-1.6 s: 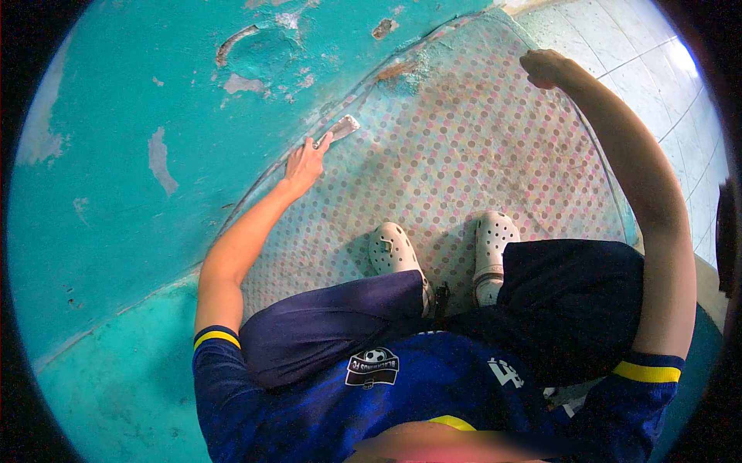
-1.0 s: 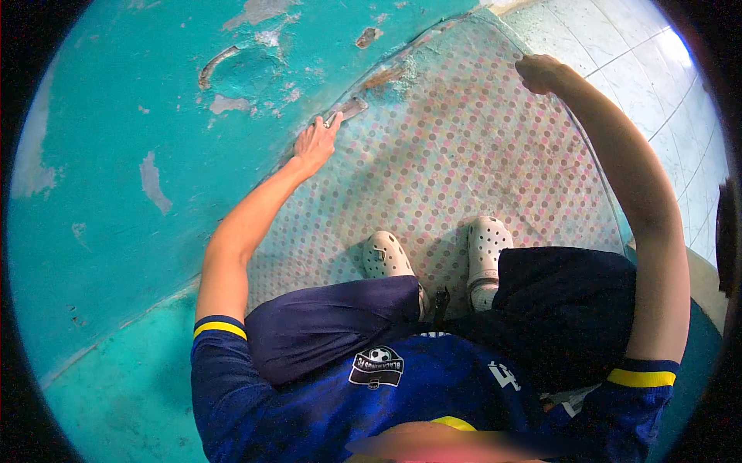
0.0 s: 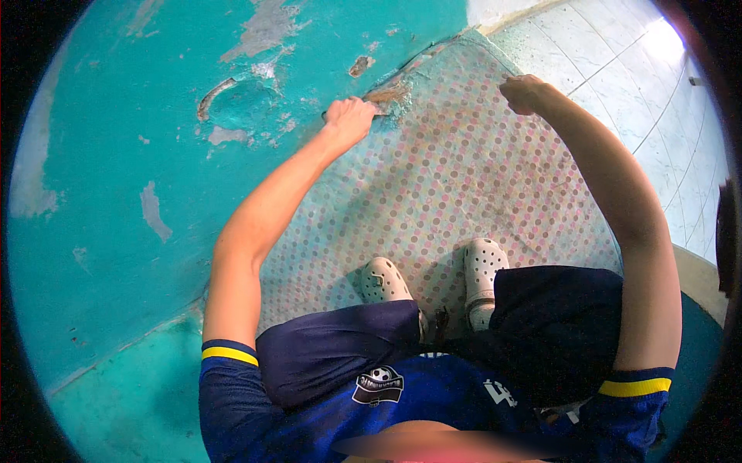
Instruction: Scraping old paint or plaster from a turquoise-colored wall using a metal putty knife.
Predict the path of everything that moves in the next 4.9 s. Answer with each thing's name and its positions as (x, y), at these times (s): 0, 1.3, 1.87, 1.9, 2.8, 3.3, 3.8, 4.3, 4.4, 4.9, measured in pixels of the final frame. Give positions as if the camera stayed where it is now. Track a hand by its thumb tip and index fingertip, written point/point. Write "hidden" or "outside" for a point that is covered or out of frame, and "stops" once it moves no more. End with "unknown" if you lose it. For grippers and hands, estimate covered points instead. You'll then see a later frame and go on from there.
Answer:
metal putty knife: (369, 111) (365, 93) (345, 180) (348, 176) (327, 181) (361, 133) (333, 153) (346, 151) (348, 148) (361, 133)
left hand: (360, 122)/(365, 107) (343, 117)/(356, 91) (329, 204)/(342, 181) (332, 203)/(345, 180) (313, 206)/(325, 183) (353, 145)/(365, 127) (318, 176)/(329, 156) (331, 170)/(343, 145) (333, 169)/(347, 143) (348, 145)/(363, 127)
right hand: (519, 103)/(512, 97) (502, 104)/(488, 93) (494, 105)/(488, 98) (492, 104)/(486, 97) (492, 104)/(485, 97) (500, 110)/(495, 104) (494, 123)/(489, 114) (495, 122)/(487, 117) (490, 126)/(483, 121) (476, 282)/(452, 268)

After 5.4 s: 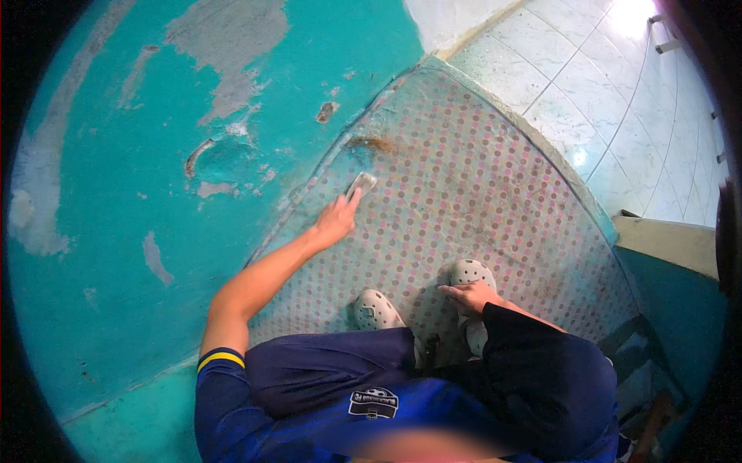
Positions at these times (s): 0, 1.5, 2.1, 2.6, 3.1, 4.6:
metal putty knife: (357, 190) (380, 232) (465, 191) (520, 121) (469, 106) (442, 90)
small dark object: hidden (424, 290) (381, 256) (357, 276) (351, 283) (327, 291)
left hand: (347, 216)/(355, 190) (387, 245)/(380, 238) (399, 255)/(397, 261) (371, 278)/(369, 279) (365, 285)/(362, 287) (338, 290)/(336, 292)
right hand: (453, 300)/(440, 288) (419, 298)/(409, 283) (483, 215)/(482, 204) (528, 119)/(539, 123) (477, 106)/(490, 112) (448, 92)/(465, 87)

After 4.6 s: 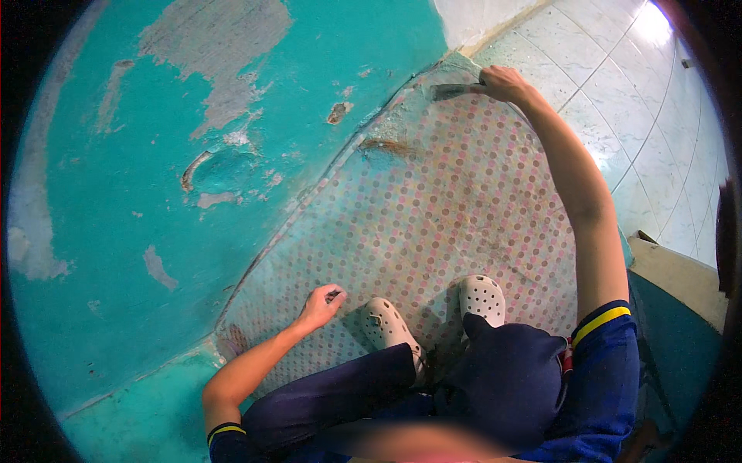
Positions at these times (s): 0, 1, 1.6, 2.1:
metal putty knife: (464, 89) (436, 95) (453, 85) (448, 87)
small dark object: (333, 295) (330, 309) (330, 320) (327, 314)
left hand: (343, 295)/(342, 296) (341, 306)/(339, 311) (341, 317)/(341, 319) (339, 309)/(339, 311)
right hand: (470, 92)/(489, 87) (456, 93)/(447, 85) (473, 86)/(467, 83) (467, 85)/(457, 79)

